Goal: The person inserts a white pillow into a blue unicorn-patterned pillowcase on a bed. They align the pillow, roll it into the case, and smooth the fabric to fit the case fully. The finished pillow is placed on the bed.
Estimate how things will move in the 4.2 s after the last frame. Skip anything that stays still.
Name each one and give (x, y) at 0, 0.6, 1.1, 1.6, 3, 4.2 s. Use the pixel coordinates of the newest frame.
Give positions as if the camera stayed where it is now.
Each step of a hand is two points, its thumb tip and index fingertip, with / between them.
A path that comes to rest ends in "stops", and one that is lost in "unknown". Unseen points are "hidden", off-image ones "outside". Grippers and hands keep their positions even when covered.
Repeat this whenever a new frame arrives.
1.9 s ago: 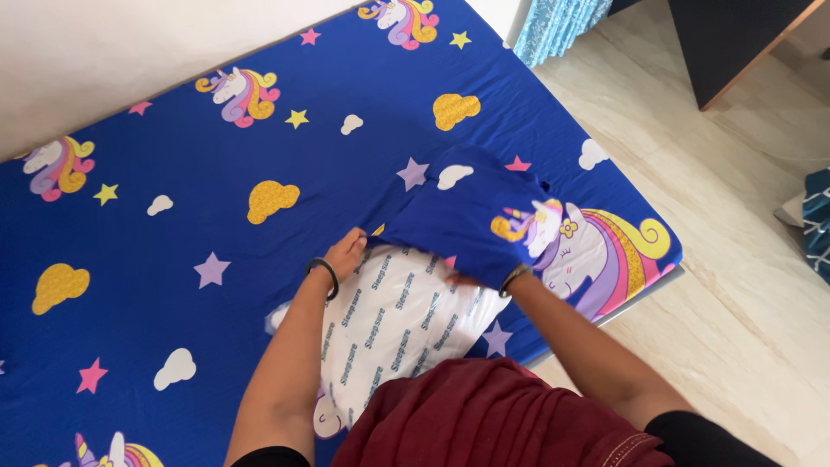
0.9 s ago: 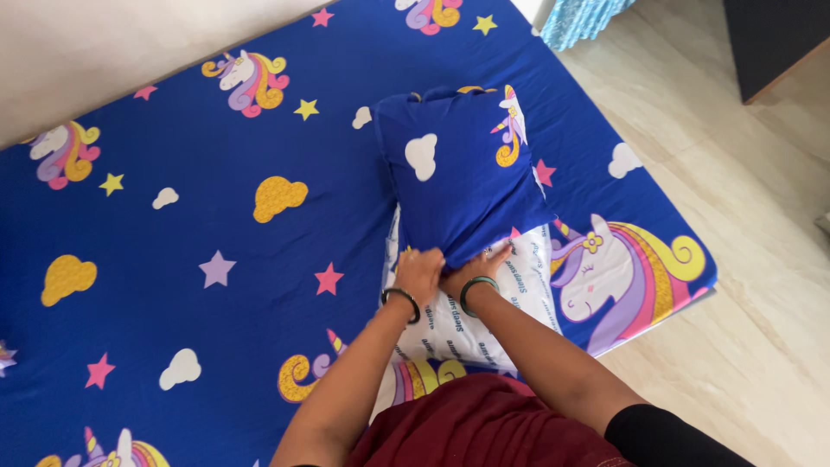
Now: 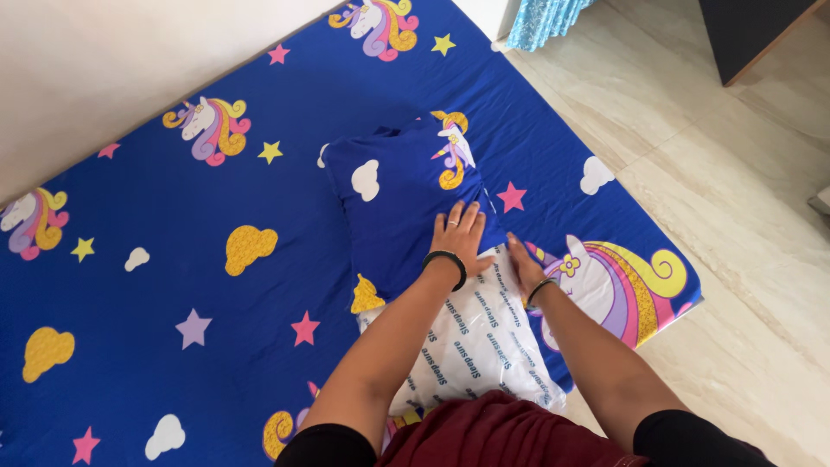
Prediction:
white plastic-wrapped pillow: (464, 331) (424, 334) (389, 381) (486, 299) (492, 325) (482, 335)
blue unicorn pillowcase: (409, 195) (374, 187) (321, 239) (386, 196) (378, 238) (380, 250)
left hand: (486, 257)/(477, 214) (406, 213)/(409, 210) (365, 277)/(379, 277) (342, 315)/(368, 300) (388, 330)/(388, 328) (402, 346)/(401, 344)
right hand: (511, 238)/(503, 233) (408, 257)/(424, 216) (370, 268)/(367, 240) (373, 312)/(374, 294) (389, 330)/(391, 293) (436, 304)/(436, 295)

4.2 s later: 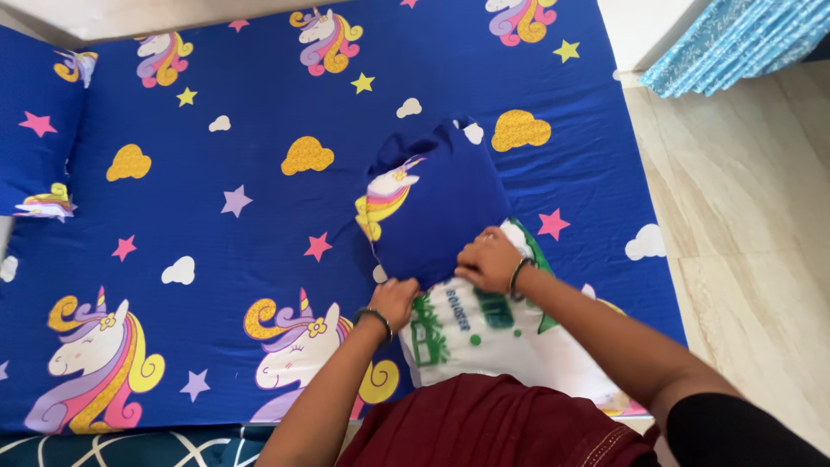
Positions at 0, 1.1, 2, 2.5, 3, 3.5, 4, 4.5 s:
white plastic-wrapped pillow: (486, 318) (501, 326) (517, 301) (545, 296) (567, 300) (552, 297) (505, 319) (520, 319)
blue unicorn pillowcase: (434, 205) (483, 212) (525, 150) (533, 158) (549, 166) (536, 88) (509, 194) (506, 191)
left hand: (415, 294)/(415, 292) (426, 293)/(429, 285) (459, 226)/(463, 224) (493, 204)/(494, 201) (540, 238)/(542, 235) (550, 203)/(546, 147) (466, 280)/(464, 244) (452, 253)/(456, 247)
right hand: (460, 272)/(463, 264) (559, 275)/(566, 260) (580, 228)/(601, 214) (520, 264)/(521, 218) (552, 240)/(570, 230) (595, 223)/(613, 173) (577, 275)/(596, 257) (445, 323)/(448, 284)

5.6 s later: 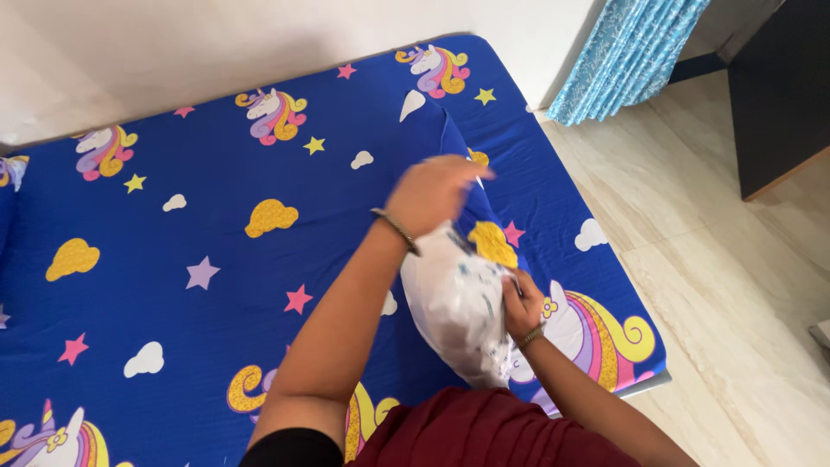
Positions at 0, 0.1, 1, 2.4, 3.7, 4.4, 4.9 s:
white plastic-wrapped pillow: (456, 298) (460, 287) (483, 296) (470, 299) (488, 282) (468, 310) (461, 307)
blue unicorn pillowcase: (444, 162) (446, 171) (465, 154) (433, 168) (410, 180) (414, 201) (413, 214)
left hand: (453, 196)/(476, 186) (407, 195)/(424, 180) (426, 210)/(421, 201) (417, 256)/(418, 243) (390, 301)/(384, 284) (426, 295)/(434, 269) (396, 279)/(403, 276)
right hand: (506, 280)/(503, 270) (518, 296)/(511, 287) (460, 286)/(466, 229) (505, 262)/(508, 237) (369, 302)/(362, 299) (486, 243)/(473, 224) (470, 192)/(463, 195)

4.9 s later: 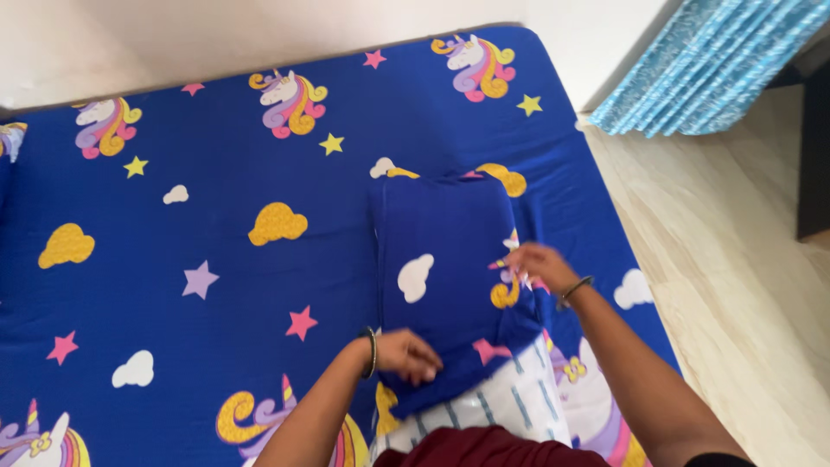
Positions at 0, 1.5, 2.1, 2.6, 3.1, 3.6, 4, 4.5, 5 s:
white plastic-wrapped pillow: (499, 405) (533, 386) (536, 377) (547, 385) (526, 370) (528, 370) (525, 374) (525, 389) (529, 397)
blue unicorn pillowcase: (451, 283) (436, 286) (438, 279) (447, 280) (454, 270) (447, 273) (435, 275) (436, 293) (434, 305)
left hand: (428, 364)/(434, 355) (350, 223)/(353, 233) (381, 221)/(363, 237) (382, 271)/(395, 292) (423, 231)/(425, 223) (407, 268)/(413, 265) (397, 283)/(399, 281) (363, 258)/(353, 258) (356, 267)/(356, 274)
right hand: (519, 261)/(510, 262) (490, 183)/(489, 184) (505, 209)/(504, 215) (513, 265)/(515, 267) (493, 219)/(494, 212) (485, 244)/(485, 243) (459, 284)/(465, 275) (488, 211)/(481, 214) (492, 237)/(496, 241)

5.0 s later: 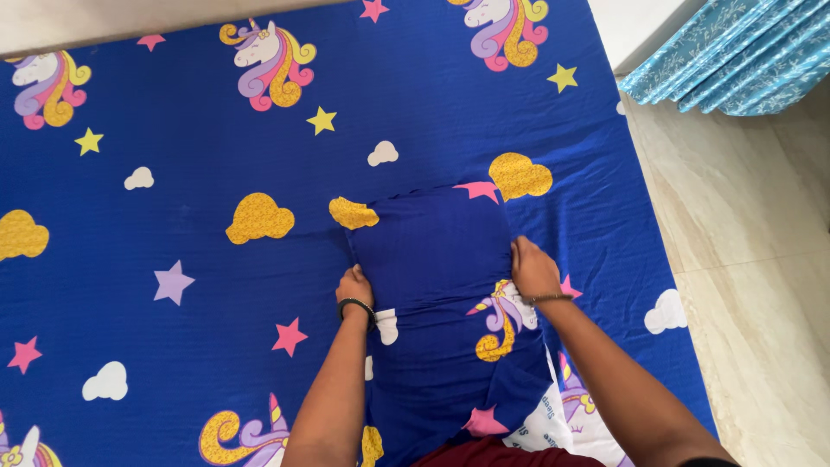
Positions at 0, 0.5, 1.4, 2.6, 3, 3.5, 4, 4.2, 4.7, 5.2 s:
white plastic-wrapped pillow: (542, 428) (542, 440) (541, 445) outside outside outside outside outside outside outside
blue unicorn pillowcase: (444, 314) (449, 322) (442, 316) (483, 365) (478, 366) (476, 355) (479, 335) (476, 348) (470, 387) (428, 350)
left hand: (357, 264)/(358, 268) (374, 286)/(380, 290) (371, 289)/(387, 294) (469, 465)/(462, 455) (462, 427)/(455, 418) (514, 301)/(511, 275) (511, 281)/(501, 255) (503, 287)/(499, 259) outside/(421, 458) outside/(398, 452)
right hand: (514, 245)/(518, 248) (519, 263)/(522, 258) (436, 333)/(435, 327) (529, 462)/(529, 449) (545, 455)/(540, 436) (568, 393)/(558, 380) (573, 456)/(562, 444) outside/(562, 457) outside (399, 336)/(399, 302)

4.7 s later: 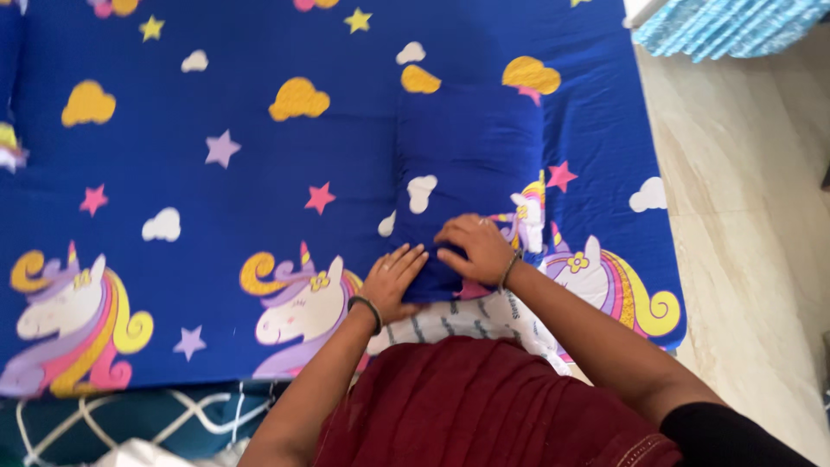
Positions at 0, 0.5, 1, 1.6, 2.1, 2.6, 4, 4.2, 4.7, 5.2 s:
white plastic-wrapped pillow: (460, 320) (460, 310) (485, 310) (496, 335) (432, 235) (444, 233) (424, 235) (423, 231) (455, 233) (445, 230)
blue unicorn pillowcase: (469, 188) (437, 173) (428, 188) (450, 214) (486, 89) (457, 106) (431, 104) (426, 94) (436, 108) (429, 96)
left hand: (421, 305)/(425, 258) (403, 284)/(405, 268) (410, 324)/(401, 312) (407, 268)/(400, 270) (517, 217)/(515, 194) (425, 194)/(433, 185) (394, 166)/(396, 162) (352, 163)/(350, 151) (367, 216)/(367, 218) (402, 214)/(398, 206)
right hand: (445, 257)/(441, 243) (416, 154)/(417, 136) (413, 147)/(416, 127) (492, 236)/(525, 201) (517, 213)/(506, 207) (502, 226)/(500, 213) (429, 227)/(441, 179) (402, 231)/(402, 182) (386, 220)/(394, 202) (414, 211)/(412, 191)

